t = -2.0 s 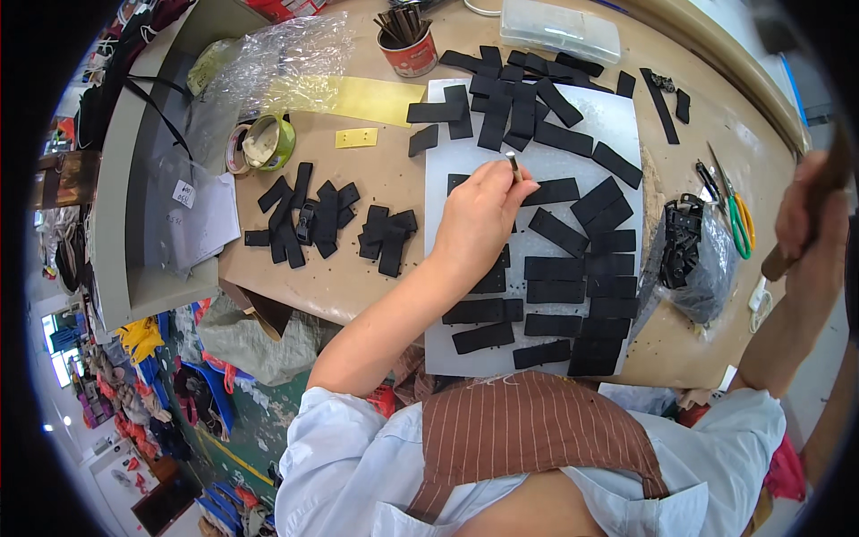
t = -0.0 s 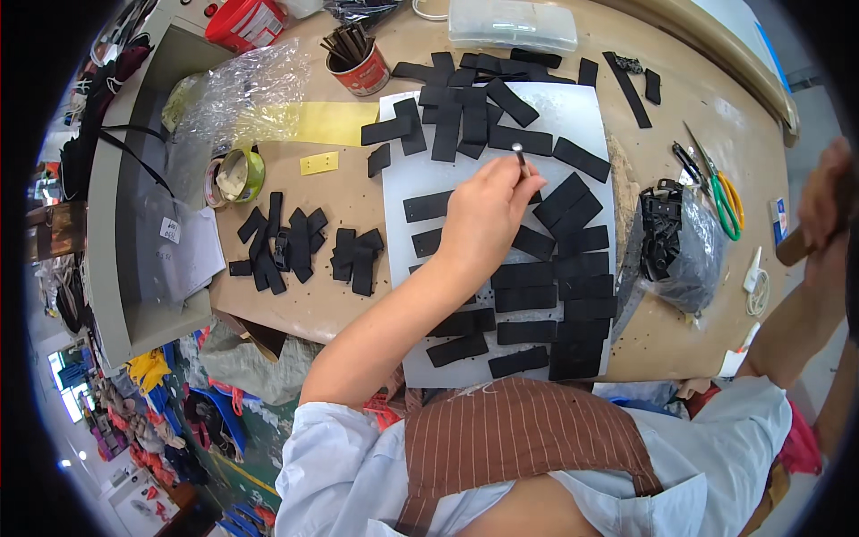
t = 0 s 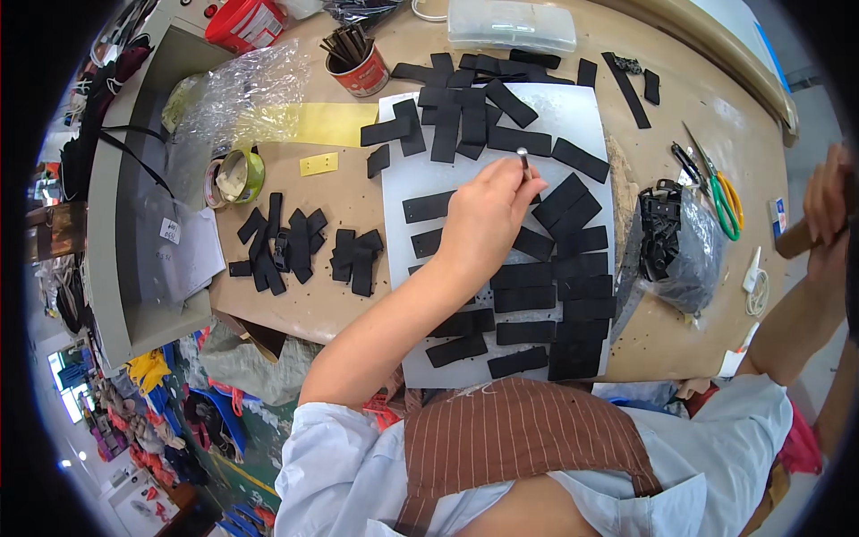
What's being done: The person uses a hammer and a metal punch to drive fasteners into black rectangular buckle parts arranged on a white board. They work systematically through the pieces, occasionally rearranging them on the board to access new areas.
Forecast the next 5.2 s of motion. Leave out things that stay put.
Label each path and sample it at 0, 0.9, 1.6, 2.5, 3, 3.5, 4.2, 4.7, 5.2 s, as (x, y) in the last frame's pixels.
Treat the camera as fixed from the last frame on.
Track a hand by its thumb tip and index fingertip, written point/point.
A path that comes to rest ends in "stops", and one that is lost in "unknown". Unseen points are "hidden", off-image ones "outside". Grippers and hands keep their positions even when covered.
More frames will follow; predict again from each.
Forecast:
hammer with wooden handle: (821, 228) (710, 249) (703, 244) (698, 244) (670, 213) (642, 213) (644, 202) (747, 145) (829, 254)
thin metal punch: (525, 164) (552, 218) (565, 176) (561, 177) (490, 124) (540, 150) (549, 150) (544, 144) (553, 157)
black rectangular strip: (560, 197) (560, 197) (572, 181) (576, 179) (581, 192) stops
left hand: (535, 182)/(524, 181) (535, 247)/(555, 203) (549, 203)/(556, 184) (551, 208)/(535, 203) (522, 137)/(522, 142) (551, 165)/(553, 160) (554, 170)/(555, 166) (551, 166)/(543, 165) (557, 177)/(554, 168)
right hand: (833, 181)/(799, 164) (713, 278)/(696, 287) (705, 273)/(690, 283) (699, 272)/(684, 283) (675, 247)/(672, 255) (653, 240)/(664, 247) (660, 231)/(669, 242) (742, 198)/(719, 191) unknown

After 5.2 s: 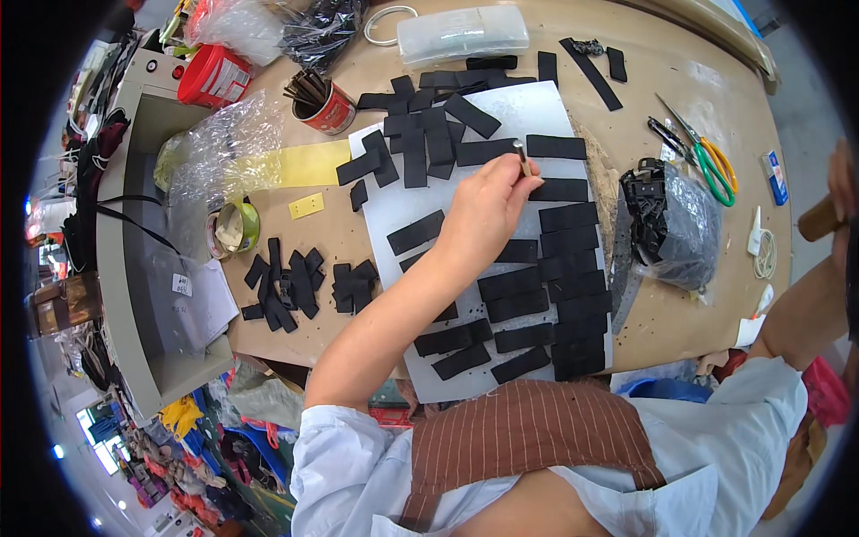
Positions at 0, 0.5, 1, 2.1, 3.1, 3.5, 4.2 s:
hammer with wooden handle: (825, 215) (730, 173) (728, 186) (839, 223) (713, 194) (663, 200) (829, 258)
thin metal punch: (523, 160) (569, 148) (562, 150) (594, 173) (516, 190) (538, 208) (540, 200)
left hand: (531, 179)/(527, 170) (573, 169)/(567, 170) (574, 169)/(571, 167) (590, 188)/(578, 180) (531, 207)/(533, 201) (532, 220)/(535, 212) (545, 220)/(543, 212)

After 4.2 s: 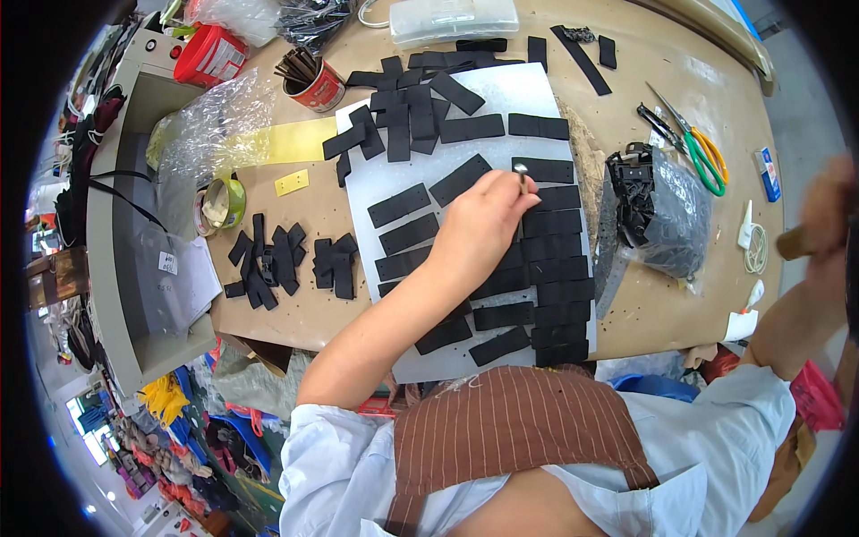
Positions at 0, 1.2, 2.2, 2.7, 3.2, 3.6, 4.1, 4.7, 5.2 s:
hammer with wooden handle: (819, 235) hidden (763, 172) (672, 223) (733, 191) (717, 185) (713, 191) (738, 219) (675, 221)
thin metal punch: (521, 179) (556, 167) (537, 147) (503, 194) (530, 204) (503, 189) (505, 189) (552, 182) (559, 189)
left hand: (525, 198)/(523, 190) (565, 183)/(564, 178) (555, 170)/(544, 170) (517, 209)/(520, 203) (520, 214)/(520, 211) (516, 209)/(514, 206) (522, 209)/(516, 209) (565, 202)/(563, 200) (564, 210)/(558, 201)

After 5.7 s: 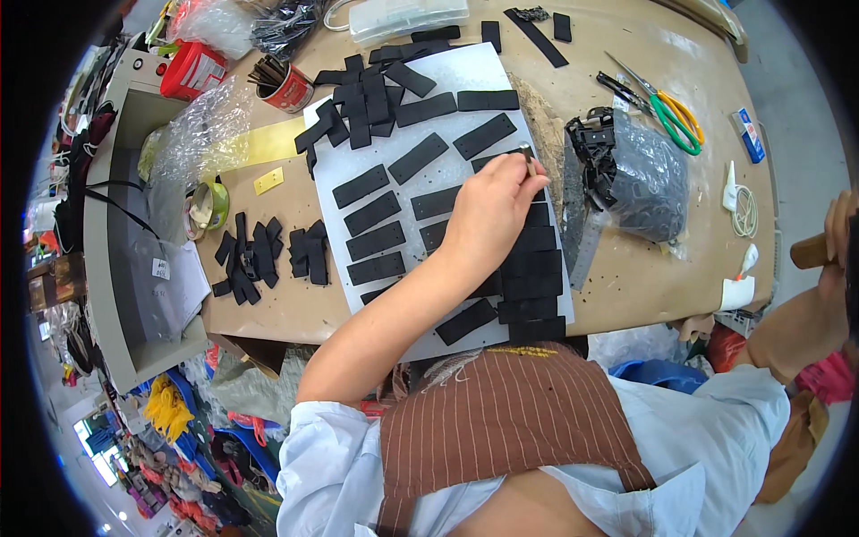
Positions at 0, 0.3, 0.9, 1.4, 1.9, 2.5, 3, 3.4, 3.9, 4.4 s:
hammer with wooden handle: (819, 250) (730, 142) (660, 193) (802, 259) (666, 204) (770, 145) (724, 199) (724, 189) (723, 176) (642, 211)
thin metal punch: (529, 162) (506, 139) (473, 186) (478, 187) (464, 185) (452, 168) (516, 173) (516, 170) (514, 173) hidden
left hand: (537, 178)/(529, 175) (527, 159)/(517, 159) (484, 200)/(486, 196) (489, 202)/(490, 195) (487, 202)/(479, 202) (483, 182)/(481, 185) (531, 188)/(533, 187) (531, 186)/(531, 185) (534, 191)/(528, 190) (538, 200)/(529, 192)

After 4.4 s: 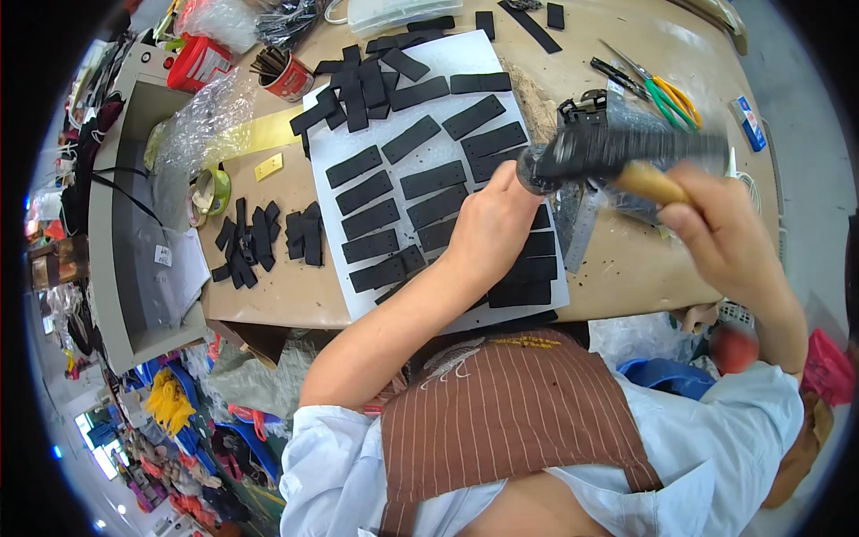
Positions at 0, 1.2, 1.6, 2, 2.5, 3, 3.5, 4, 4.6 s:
hammer with wooden handle: (639, 177) (628, 250) (628, 250) (628, 250) (627, 246) (701, 220) (816, 150) (668, 155) (798, 242)
thin metal punch: hidden (325, 250) (325, 266) (331, 259) (406, 217) (474, 173) (492, 172) (473, 170) (492, 182)
black rectangular strip: (528, 321) (537, 337) (511, 315) (515, 310) (525, 312) stops
left hand: (538, 179)/(528, 170) (330, 244)/(338, 223) (330, 264)/(338, 242) (332, 257)/(343, 233) (421, 218)/(431, 197) (487, 189)/(487, 183) (499, 192)/(489, 188) (488, 190)/(481, 188) (505, 203)/(496, 195)
right hand: (711, 204)/(699, 185) (555, 333)/(544, 322) (526, 307)/(524, 294) (527, 299)/(533, 290) (612, 252)/(618, 232) (698, 246)/(686, 252) (782, 171)/(740, 171) (695, 194)/(675, 211) (801, 177)/(774, 177)

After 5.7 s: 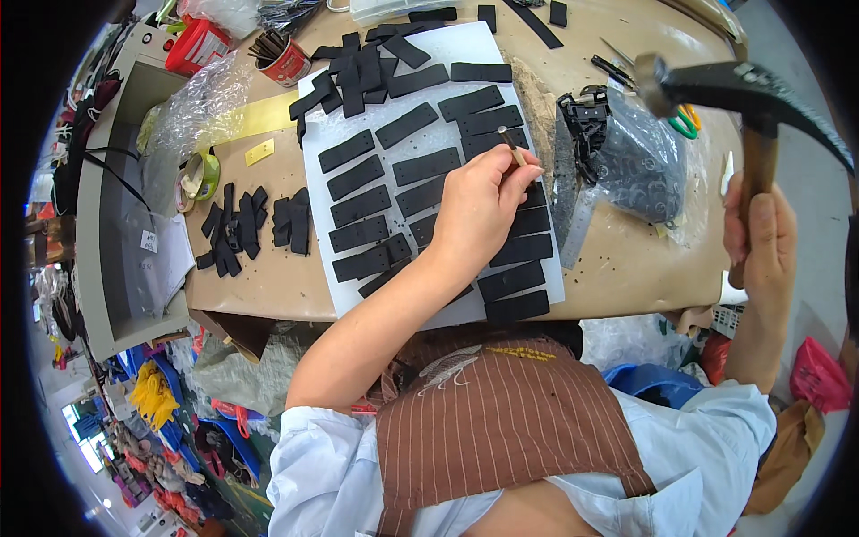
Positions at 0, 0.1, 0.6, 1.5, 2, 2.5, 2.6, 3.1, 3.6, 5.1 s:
hammer with wooden handle: (760, 145) (800, 135) (784, 170) (703, 217) (679, 216) (603, 224) (614, 202) (792, 270) (742, 199) hidden
thin metal punch: (515, 152) (520, 151) (523, 151) (471, 163) (466, 192) (476, 199) (470, 188) (490, 201) (532, 177) (554, 194)
left hand: (532, 169)/(533, 166) (535, 171)/(534, 167) (534, 172)/(524, 171) (498, 181)/(502, 177) (484, 208)/(487, 203) (487, 214)/(478, 213) (489, 210)/(472, 212) (501, 219)/(489, 219) (540, 199)/(536, 201) (554, 215)/(546, 205)
right hand: (763, 189)/(731, 197) (801, 184)/(763, 181) (751, 223)/(728, 228) (717, 245)/(700, 259) (690, 248)/(678, 260) (666, 245)/(660, 213) (644, 239)/(638, 222) unknown

